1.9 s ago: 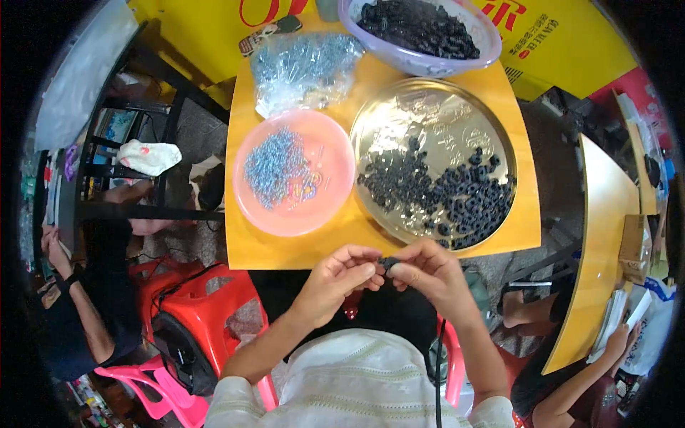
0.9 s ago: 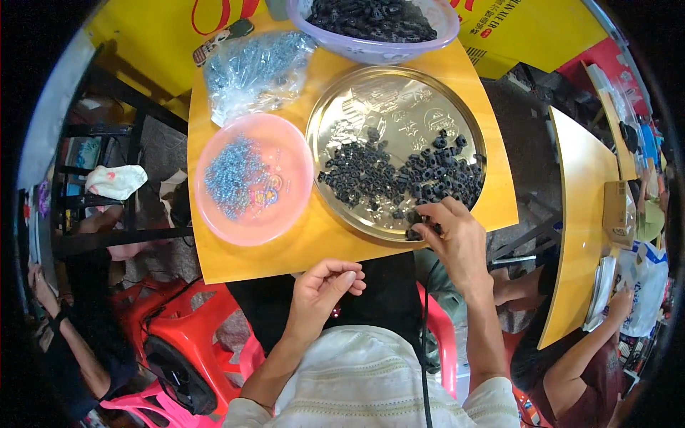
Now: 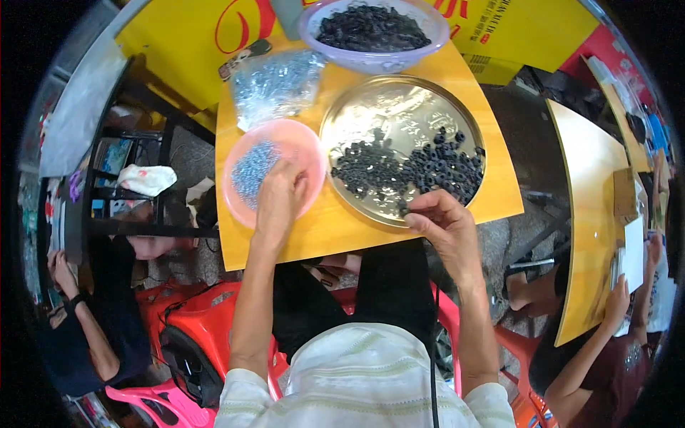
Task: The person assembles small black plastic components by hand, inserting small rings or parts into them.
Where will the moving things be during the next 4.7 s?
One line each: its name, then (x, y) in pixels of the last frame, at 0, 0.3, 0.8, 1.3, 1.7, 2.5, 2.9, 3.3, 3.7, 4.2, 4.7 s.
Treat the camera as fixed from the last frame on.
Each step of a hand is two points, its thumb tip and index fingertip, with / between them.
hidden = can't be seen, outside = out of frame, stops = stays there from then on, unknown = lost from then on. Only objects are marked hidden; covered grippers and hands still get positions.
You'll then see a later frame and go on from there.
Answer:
black plastic cord lock housing: (405, 212) (408, 223) (387, 230) (370, 239) (368, 246) (444, 239) (480, 244) (474, 232) (444, 240) (452, 248) (450, 248)
small metal spring: hidden hidden (346, 219) (357, 238) hidden hidden hidden hidden hidden hidden hidden
left hand: (302, 182)/(304, 173) (301, 180)/(304, 170) (333, 219)/(335, 209) (349, 241)/(345, 230) (350, 253)/(353, 242) (377, 215)/(383, 204) (380, 202)/(370, 156) (96, 259)/(60, 296) unknown
right hand: (411, 218)/(414, 209) (412, 231)/(410, 213) (394, 239)/(396, 222) (380, 247)/(377, 233) (379, 250)/(375, 235) (447, 243)/(448, 233) (484, 247)/(482, 235) (478, 231)/(478, 230) (446, 245)/(447, 234) (455, 251)/(454, 243) (455, 251)/(455, 243)

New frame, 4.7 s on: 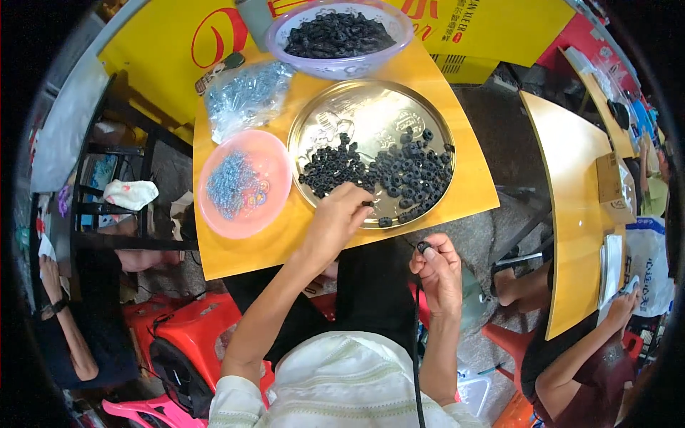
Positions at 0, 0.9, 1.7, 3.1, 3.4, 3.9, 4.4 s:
black plastic cord lock housing: (423, 247) (410, 242) (340, 238) (318, 237) (317, 241) (323, 248) (326, 261)
small black plastic plunger: (368, 203) (334, 205) (301, 214) (306, 240) (307, 244) (312, 249) (316, 262)
left hand: (368, 209)/(369, 198) (330, 212)/(329, 198) (293, 222)/(300, 199) (295, 243)/(302, 235) (297, 246)/(303, 240) (304, 255)/(308, 245) (309, 269)/(315, 258)
right hand: (428, 250)/(428, 242) (415, 244)/(415, 236) (345, 243)/(343, 232) (325, 239)/(322, 231) (326, 243)/(323, 235) (329, 253)/(329, 247) (333, 264)/(333, 259)

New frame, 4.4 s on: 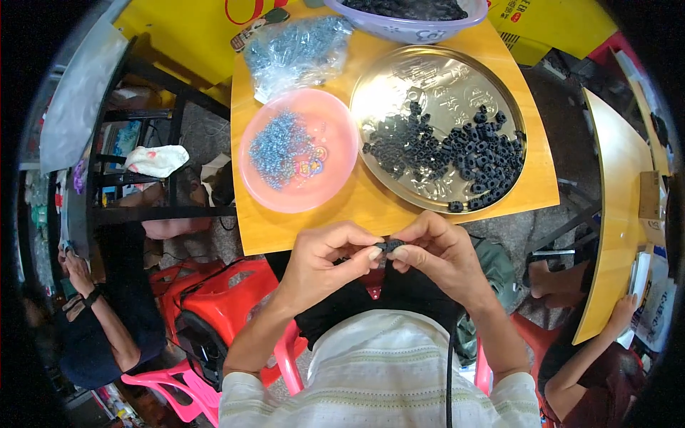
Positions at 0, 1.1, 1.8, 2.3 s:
black plastic cord lock housing: (393, 246) (385, 260) (383, 253) (381, 242)
small black plastic plunger: (381, 247) (371, 262) (371, 252) (374, 243)
left hand: (373, 254)/(379, 241) (364, 262)/(370, 262) (364, 255)/(370, 260) (368, 247)/(374, 248)
right hand: (402, 251)/(400, 244) (393, 265)/(389, 257) (390, 254)/(388, 248) (389, 243)/(389, 240)

